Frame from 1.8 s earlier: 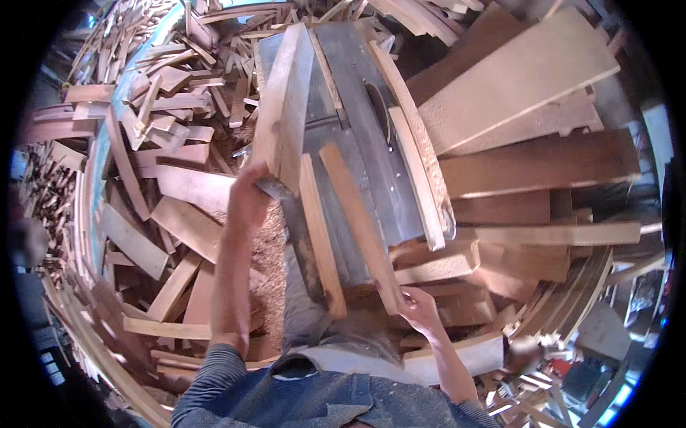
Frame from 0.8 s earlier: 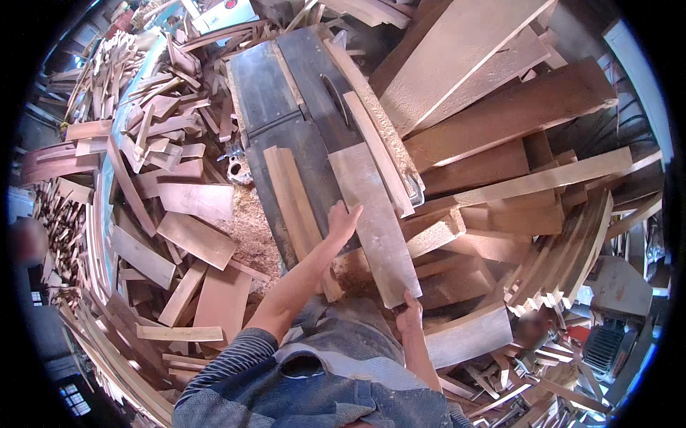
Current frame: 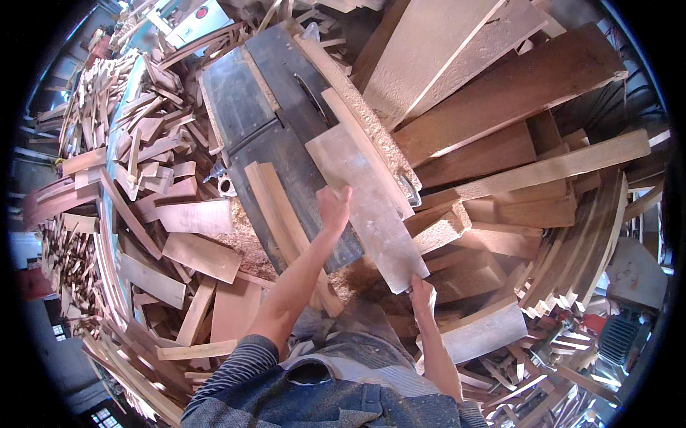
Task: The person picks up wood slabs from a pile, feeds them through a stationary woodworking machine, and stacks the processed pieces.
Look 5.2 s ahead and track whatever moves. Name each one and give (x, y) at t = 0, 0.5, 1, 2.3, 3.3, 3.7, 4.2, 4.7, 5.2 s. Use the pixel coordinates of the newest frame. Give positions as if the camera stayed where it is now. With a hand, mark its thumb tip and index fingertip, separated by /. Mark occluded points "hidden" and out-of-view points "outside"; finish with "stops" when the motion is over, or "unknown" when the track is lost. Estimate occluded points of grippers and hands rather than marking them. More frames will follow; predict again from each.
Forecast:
wide wooden board: (367, 205) (353, 189) (348, 179) (337, 152) (318, 126) (311, 119) (308, 108) (295, 105) (300, 98)
left hand: (350, 188)/(337, 191) (335, 168)/(325, 170) (329, 159)/(319, 161) (333, 161)/(315, 149) (352, 201)/(345, 178) (346, 191)/(337, 168) (344, 179)/(335, 157) (330, 171)/(321, 148) (331, 163)/(321, 141)
right hand: (414, 277)/(410, 290) (401, 258)/(395, 273) (397, 247)/(391, 261) (385, 217)/(380, 233) (364, 182)/(363, 198) (357, 172)/(356, 189) (353, 162)/(354, 177) (358, 154)/(362, 157) (359, 146)/(360, 144)

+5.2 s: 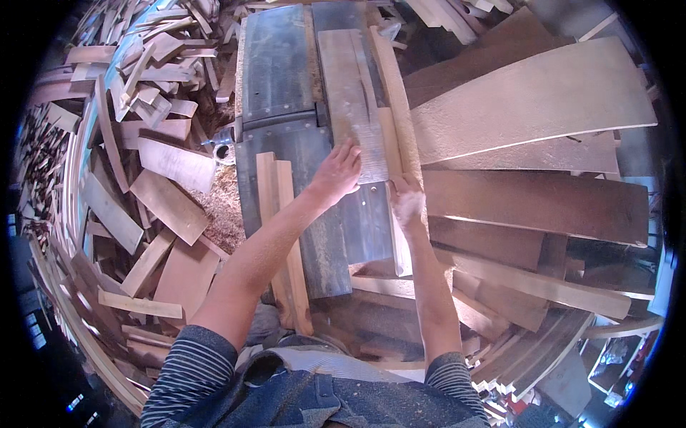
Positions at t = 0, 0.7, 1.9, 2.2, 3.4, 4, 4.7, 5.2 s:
wide wooden board: (352, 101) (347, 88) (337, 56) (325, 34) (267, 84) (347, 249) (372, 245) (367, 227)
narrow wooden strip: hidden hidden (360, 55) (360, 26) (341, 232) (317, 248) stops
left hand: (353, 185)/(354, 158) (350, 170)/(351, 141) (344, 128)/(344, 103) (312, 86)/(316, 72) (241, 157)/(254, 133) (350, 333)/(340, 312) (366, 229)/(357, 224) (362, 204)/(352, 198)
right hand: (390, 182)/(392, 181) (387, 165)/(390, 164) (381, 120)/(383, 118) (389, 69)/(390, 68) (360, 314)/(368, 300) (341, 340)/(349, 323) (389, 321)/(379, 319) (383, 304)/(372, 314)

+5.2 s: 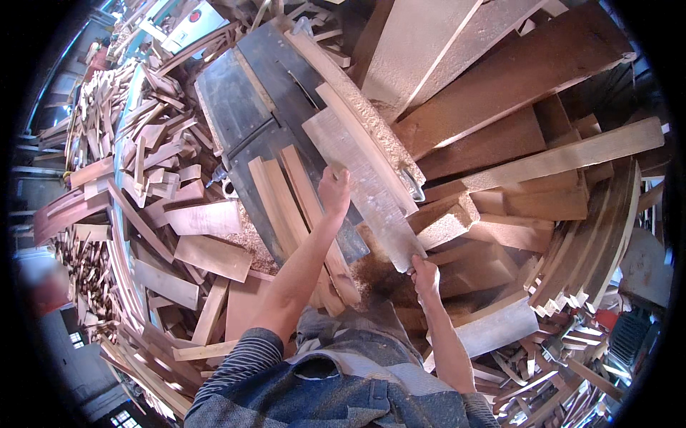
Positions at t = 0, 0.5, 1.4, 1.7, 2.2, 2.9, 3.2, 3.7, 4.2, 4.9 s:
wide wooden board: (362, 188) (359, 178) (357, 160) (351, 155) (345, 147) (335, 137) (331, 131) (328, 127) (324, 118) (318, 111)
left hand: (346, 170)/(338, 170) (343, 161)/(334, 161) (337, 146)/(327, 145) (331, 140)/(323, 140) (327, 132)/(318, 131) (336, 151)/(319, 137) (368, 219)/(357, 192) (362, 203)/(351, 179) (360, 194)/(347, 171) (353, 184)/(340, 160)
right hand: (415, 257)/(409, 272) (413, 245)/(409, 261) (407, 229)/(404, 244) (404, 224)/(401, 240) (397, 213)/(395, 229) (388, 198)/(384, 215) (382, 191)/(378, 207) (374, 182)/(371, 192) (371, 174)/(371, 189) (364, 163)/(365, 179)

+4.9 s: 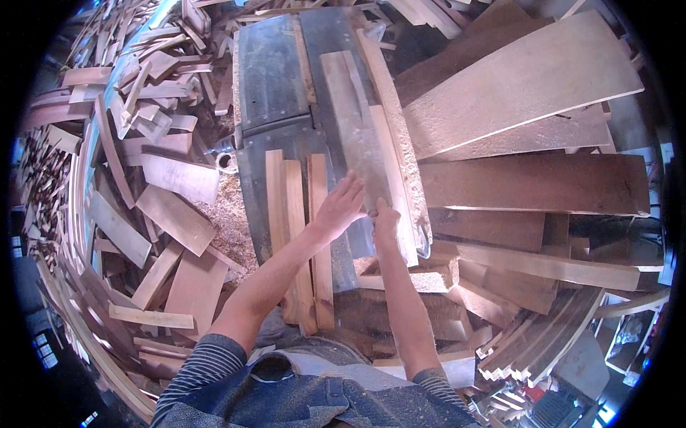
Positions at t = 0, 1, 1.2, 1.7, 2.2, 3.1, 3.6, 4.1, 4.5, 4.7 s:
wide wooden board: (357, 128) (353, 114) (353, 112) (352, 106) (349, 102) (345, 90) (343, 85) (341, 79) (339, 73) (331, 63)
left hand: (363, 215)/(361, 188) (360, 199)/(358, 173) (359, 196)/(358, 170) (363, 192)/(358, 170) (359, 186)/(355, 166) (354, 170)/(351, 149) (351, 161)/(350, 141) (349, 154)/(348, 133) (349, 145)/(346, 125) (342, 128)/(341, 110)
right hand: (379, 197)/(372, 212) (377, 180)/(369, 195) (377, 177)/(369, 193) (393, 188)/(394, 186) (392, 178)/(391, 177) (387, 163)/(387, 161) (388, 155)/(385, 152) (384, 148)/(383, 145) (380, 139)/(382, 137) (372, 117)/(374, 115)

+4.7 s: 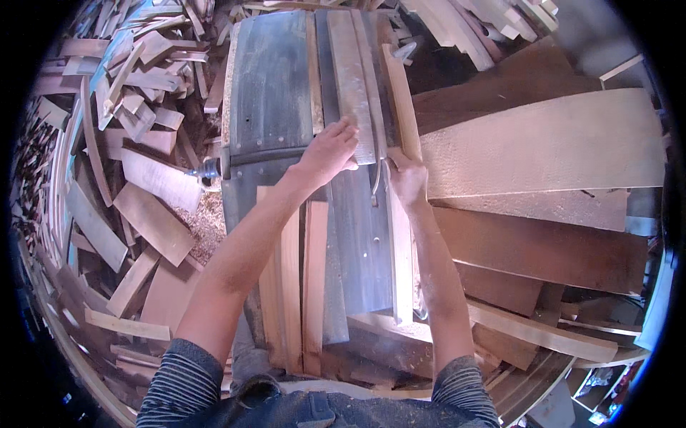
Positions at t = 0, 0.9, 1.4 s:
wide wooden board: (350, 83) (327, 44) (304, 123)
narrow wooden strip: (372, 82) (380, 38) (381, 284)
left hand: (351, 166)/(353, 143) (332, 95)/(317, 86) (256, 209)/(252, 177)
right hand: (388, 158)/(390, 155) (427, 64)/(430, 72) (390, 376)/(393, 370)

